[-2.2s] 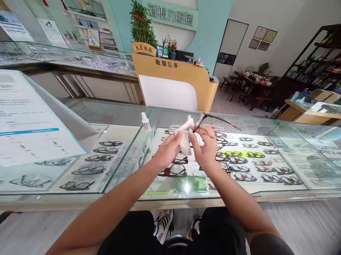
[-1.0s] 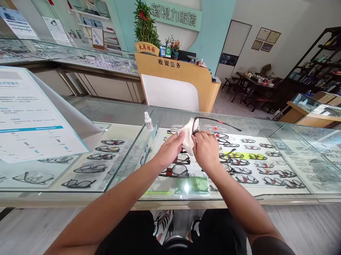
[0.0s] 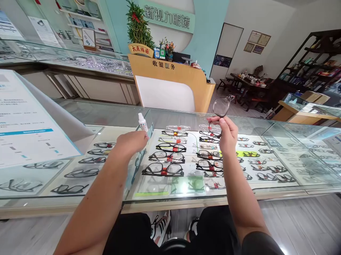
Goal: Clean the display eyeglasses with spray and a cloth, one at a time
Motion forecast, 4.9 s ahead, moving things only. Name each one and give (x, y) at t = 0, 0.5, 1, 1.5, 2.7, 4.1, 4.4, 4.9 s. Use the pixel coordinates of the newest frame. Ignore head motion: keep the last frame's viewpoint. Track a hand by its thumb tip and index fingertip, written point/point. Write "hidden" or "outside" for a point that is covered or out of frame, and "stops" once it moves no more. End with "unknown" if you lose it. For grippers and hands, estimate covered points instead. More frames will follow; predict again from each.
black-framed eyeglasses: (220, 118) (193, 138) (191, 141) (179, 126) (198, 66) (207, 76) (208, 76) (212, 77)
white cleaning cloth: (145, 140) (132, 148) stops
left hand: (151, 137)/(144, 142) (187, 146)/(178, 118) (187, 147)/(178, 124) (176, 131)/(157, 115) (187, 81)/(159, 47) (191, 88)/(176, 66) (195, 90)/(179, 64) (198, 91)/(184, 63)
right hand: (221, 119)/(211, 121) (193, 136)/(191, 148) (190, 140)/(189, 152) (194, 134)/(197, 121) (246, 101)/(229, 86) (227, 91)/(232, 76) stops

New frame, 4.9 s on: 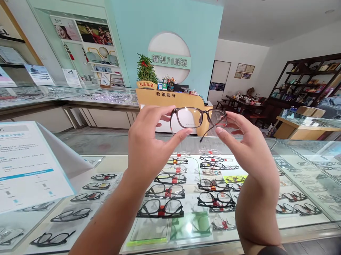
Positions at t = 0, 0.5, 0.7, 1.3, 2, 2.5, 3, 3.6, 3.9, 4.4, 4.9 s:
black-framed eyeglasses: (204, 116) (204, 118) (206, 119) (207, 120) (194, 111) (195, 111) (200, 113) (204, 117) (205, 117) (195, 112) (198, 113)
left hand: (192, 130)/(178, 110) (194, 130)/(180, 111) (196, 132)/(183, 111) (198, 132)/(186, 113) (179, 121)/(170, 104) (180, 121)/(172, 105) (187, 123)/(177, 107) (192, 127)/(181, 113) (193, 128)/(182, 111) (181, 121)/(171, 107) (185, 123)/(173, 106)

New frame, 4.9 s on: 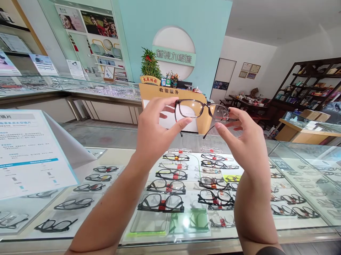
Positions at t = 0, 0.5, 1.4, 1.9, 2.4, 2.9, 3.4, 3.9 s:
black-framed eyeglasses: (205, 110) (208, 112) (193, 104) (200, 112) (201, 113) (207, 125) (207, 127) (204, 127)
left hand: (191, 119)/(180, 101) (195, 122)/(184, 102) (186, 117)/(163, 89) (192, 123)/(163, 94) (193, 122)/(174, 95) (197, 131)/(195, 105) (199, 134)/(197, 106) (201, 133)/(192, 101)
right hand: (217, 124)/(224, 110) (216, 124)/(223, 111) (229, 114)/(227, 101) (233, 109)/(225, 104) (234, 111)/(223, 104) (212, 124)/(209, 127) (210, 129)/(207, 133) (205, 127)/(204, 131)

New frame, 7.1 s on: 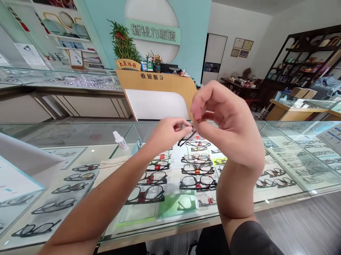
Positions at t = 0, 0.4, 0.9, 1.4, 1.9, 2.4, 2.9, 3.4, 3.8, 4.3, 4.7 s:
black-framed eyeglasses: (186, 136) (155, 102) (149, 97) (154, 98) (156, 99) (156, 101) (158, 102) (155, 104) (156, 108) (151, 109) (125, 90)
left hand: (186, 126)/(185, 130) (149, 106)/(149, 110) (146, 108)/(146, 111) (152, 110)/(160, 112) (162, 114)/(166, 112) (161, 114)/(165, 112) (162, 114)/(165, 112) (160, 114)/(160, 110) (155, 114)/(157, 115) (153, 113)/(154, 117) (124, 90)/(127, 93)
right hand: (196, 122)/(197, 118) (172, 124)/(178, 101) (161, 120)/(176, 104) (155, 114)/(177, 105) (156, 115)/(175, 108) (159, 114)/(165, 103) (158, 114)/(165, 107) (165, 114)/(168, 107) (192, 106)/(187, 103) (163, 111)/(158, 101) (161, 113)/(164, 111)

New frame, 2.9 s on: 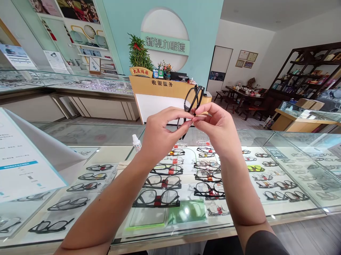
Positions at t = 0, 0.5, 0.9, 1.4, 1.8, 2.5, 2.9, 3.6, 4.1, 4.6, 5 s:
black-framed eyeglasses: (191, 110) (188, 113) (186, 116) (182, 117) (165, 99) (177, 99) (183, 106) (189, 112) (184, 116) (191, 133) (184, 139)
left hand: (192, 122)/(195, 120) (191, 121)/(190, 117) (186, 121)/(187, 122) (186, 120)/(184, 123) (167, 100)/(165, 102) (184, 115)/(169, 101) (190, 120)/(179, 109) (198, 132)/(183, 112) (155, 125)/(155, 123) (148, 147)/(141, 142) (149, 137)/(150, 139)
right hand: (191, 122)/(197, 116) (196, 121)/(200, 115) (216, 115)/(213, 113) (192, 118)/(188, 110) (189, 120)/(191, 118) (177, 122)/(176, 105) (177, 116)/(170, 107) (181, 118)/(176, 116) (178, 121)/(175, 127) (188, 137)/(181, 136) (182, 141)/(176, 145)

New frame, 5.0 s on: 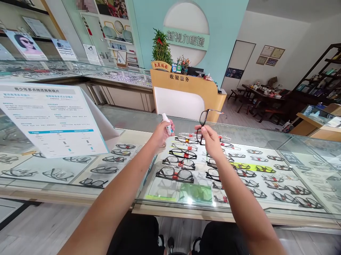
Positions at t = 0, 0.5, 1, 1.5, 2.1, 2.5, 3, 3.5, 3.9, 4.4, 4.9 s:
black-framed eyeglasses: (202, 126) (193, 132) (192, 133) (200, 129) (198, 131) (197, 132) (197, 131) (197, 131) (193, 132) (190, 135) hidden
white cleaning cloth: (157, 143) (157, 143) (157, 143) (157, 143) (157, 143) (157, 143) (155, 151) (160, 147) (170, 139) (173, 138) (175, 141)
small white spray bottle: (167, 125) (177, 130) (182, 132) (185, 134) (160, 127) (160, 127) (160, 122) stops
left hand: (171, 121)/(171, 124) (179, 119)/(181, 133) (183, 123)/(184, 134) (186, 127)/(184, 137) (164, 129)/(162, 127) (163, 129)/(159, 124) (164, 148)/(163, 141) unknown
right hand: (201, 127)/(195, 131) (193, 130)/(188, 138) (192, 131)/(186, 138) (200, 127)/(194, 131) (198, 129)/(191, 132) (197, 129)/(191, 132) (197, 130)/(191, 133) (197, 129)/(191, 133) (195, 131)/(187, 135) (190, 134)/(182, 138) unknown

